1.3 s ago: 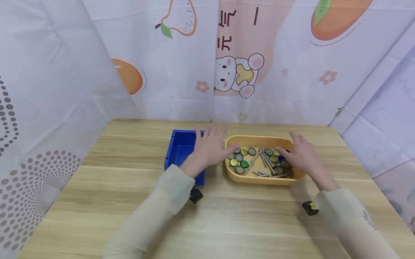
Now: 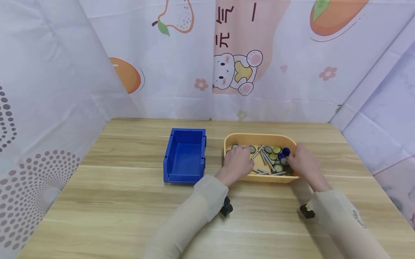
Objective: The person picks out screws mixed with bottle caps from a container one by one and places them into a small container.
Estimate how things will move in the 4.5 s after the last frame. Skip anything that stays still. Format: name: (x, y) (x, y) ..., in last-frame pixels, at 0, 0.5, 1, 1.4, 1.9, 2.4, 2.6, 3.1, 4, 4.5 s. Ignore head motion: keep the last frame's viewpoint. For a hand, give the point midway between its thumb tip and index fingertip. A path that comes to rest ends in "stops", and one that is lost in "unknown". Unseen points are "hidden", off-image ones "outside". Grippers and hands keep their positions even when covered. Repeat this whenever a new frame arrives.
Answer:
long silver screw: hidden hidden hidden hidden hidden (254, 152) (254, 152) (253, 151) (243, 137) (224, 126)
left hand: (254, 160) (251, 166) (252, 168) (251, 166) (252, 156) (256, 155) (256, 156) (258, 155) (248, 142) (229, 130)

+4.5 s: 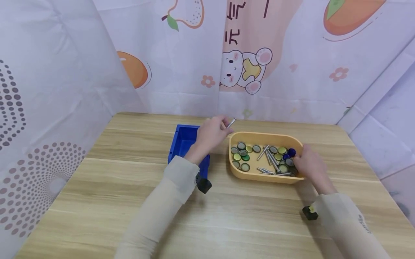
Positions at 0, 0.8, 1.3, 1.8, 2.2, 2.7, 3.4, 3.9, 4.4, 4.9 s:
long silver screw: (231, 124) (199, 127) (200, 137) (197, 150) stops
left hand: (235, 128) (203, 131) (200, 135) (208, 131) (230, 130) (256, 139) (271, 169) (268, 173) (264, 168) (269, 160)

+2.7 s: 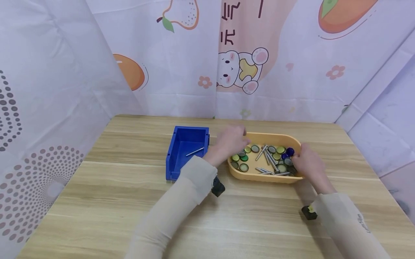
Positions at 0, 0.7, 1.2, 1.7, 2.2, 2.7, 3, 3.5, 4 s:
long silver screw: hidden hidden (265, 170) (264, 169) (264, 169) (266, 159) (267, 159) (266, 154) (264, 148)
left hand: (253, 139) (269, 169) (267, 173) (262, 168) (267, 160) (268, 161) (269, 160) (270, 158) (268, 152)

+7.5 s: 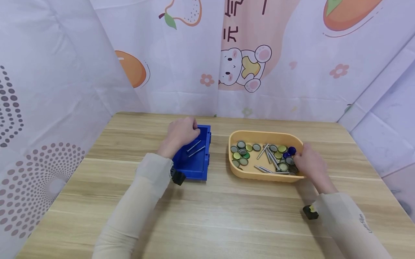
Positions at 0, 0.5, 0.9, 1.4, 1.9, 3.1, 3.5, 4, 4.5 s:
left hand: (199, 130) (218, 131) (242, 135) (266, 153) (271, 162) (262, 168) (260, 167) (261, 169) (262, 165)

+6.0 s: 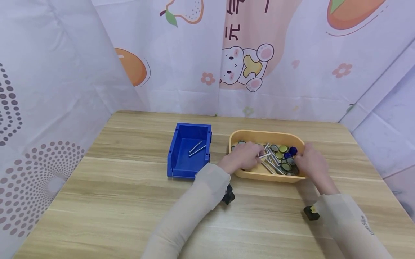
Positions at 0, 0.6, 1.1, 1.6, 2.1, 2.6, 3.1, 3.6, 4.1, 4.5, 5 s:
long silver screw: (265, 155) (265, 150) (258, 139) (243, 130) (223, 123) (202, 121) (196, 131) (192, 140) stops
left hand: (266, 160) (267, 155) (261, 145) (247, 136) (226, 129) (204, 127) (196, 133) (200, 133) (213, 129) (230, 128) (258, 139)

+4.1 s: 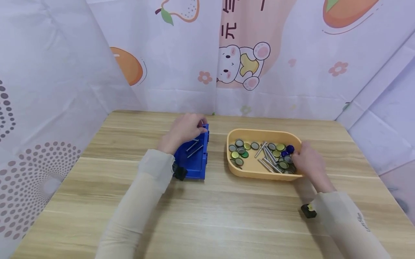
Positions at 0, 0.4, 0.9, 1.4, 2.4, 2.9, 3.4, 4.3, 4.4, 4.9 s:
long silver screw: (265, 165) (265, 165) (265, 165) (265, 165) (265, 165) (265, 169) (265, 166) (268, 156) (268, 155) (268, 152)
left hand: (210, 128) (227, 127) (255, 138) (268, 153) (267, 168) (265, 170) (261, 165) (267, 159) stops

